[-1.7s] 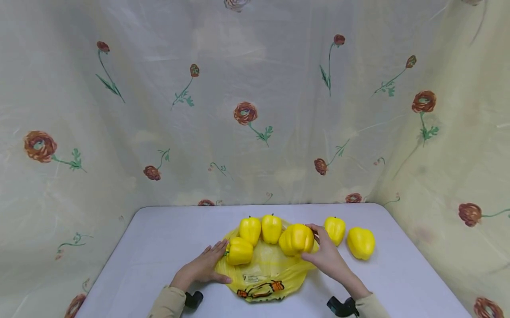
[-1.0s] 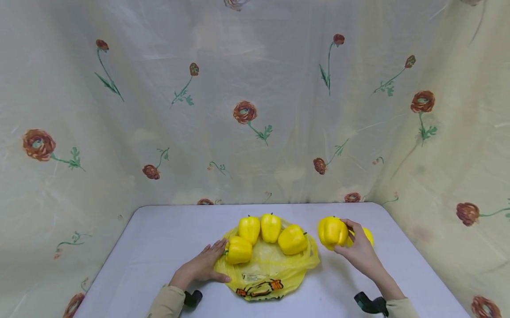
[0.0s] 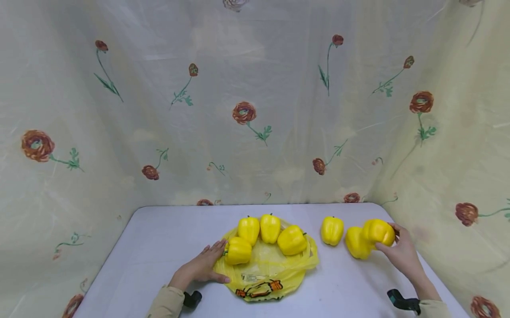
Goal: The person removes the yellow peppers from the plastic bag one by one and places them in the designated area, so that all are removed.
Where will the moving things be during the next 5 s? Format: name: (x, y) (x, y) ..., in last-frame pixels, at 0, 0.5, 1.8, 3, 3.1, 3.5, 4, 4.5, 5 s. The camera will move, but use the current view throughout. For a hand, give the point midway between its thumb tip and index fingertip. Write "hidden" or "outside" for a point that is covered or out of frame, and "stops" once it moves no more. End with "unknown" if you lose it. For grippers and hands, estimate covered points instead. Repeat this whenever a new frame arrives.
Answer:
yellow bell pepper: (379, 234) (387, 240) (383, 247) (378, 247) stops
right hand: (380, 228) (388, 235) (383, 238) (380, 228) (378, 226) (355, 221) (317, 224) (297, 230) (293, 232)

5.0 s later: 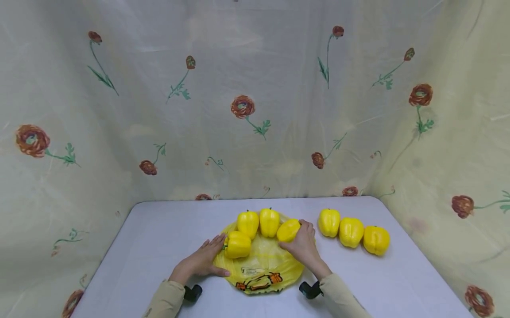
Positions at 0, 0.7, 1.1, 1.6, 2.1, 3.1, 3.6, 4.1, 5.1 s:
yellow bell pepper: (288, 231) (290, 231) (289, 230) (288, 230) (289, 230) (313, 235) (330, 235) (342, 244) (342, 254)
right hand: (293, 227) (295, 227) (294, 226) (292, 226) (292, 225) (314, 230) (330, 230) (340, 237) (340, 247)

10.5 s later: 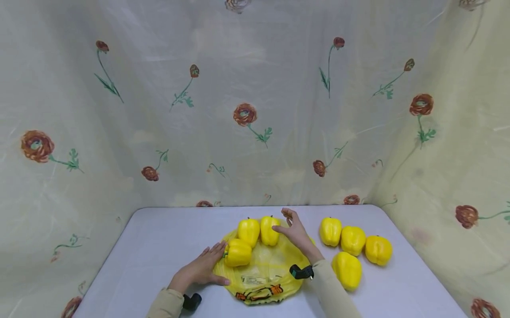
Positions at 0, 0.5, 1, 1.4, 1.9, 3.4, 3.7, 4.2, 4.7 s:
yellow bell pepper: (270, 231) (270, 231) (271, 230) (271, 231) (271, 230) (277, 233) (282, 237) (293, 243) (311, 246)
right hand: (282, 214) (279, 220) (277, 224) (277, 226) (277, 226) (284, 229) (289, 233) (299, 238) (316, 240)

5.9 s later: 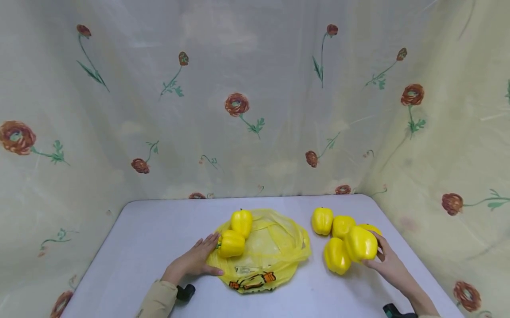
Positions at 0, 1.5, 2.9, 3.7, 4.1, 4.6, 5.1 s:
yellow bell pepper: (360, 244) (368, 266) (367, 270) stops
right hand: (363, 239) (370, 259) (377, 246) (357, 229) (332, 222) (303, 220) (284, 214)

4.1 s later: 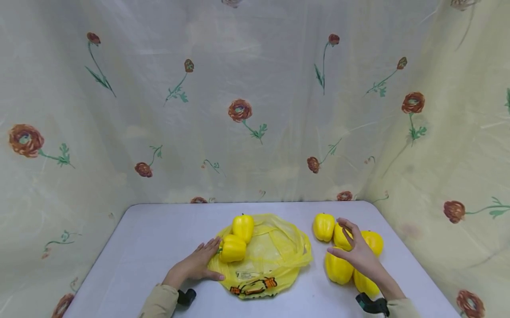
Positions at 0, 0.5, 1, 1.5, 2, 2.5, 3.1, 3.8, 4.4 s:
right hand: (334, 228) (304, 225) (285, 218) (277, 209) (269, 206) (261, 211) (255, 219) stops

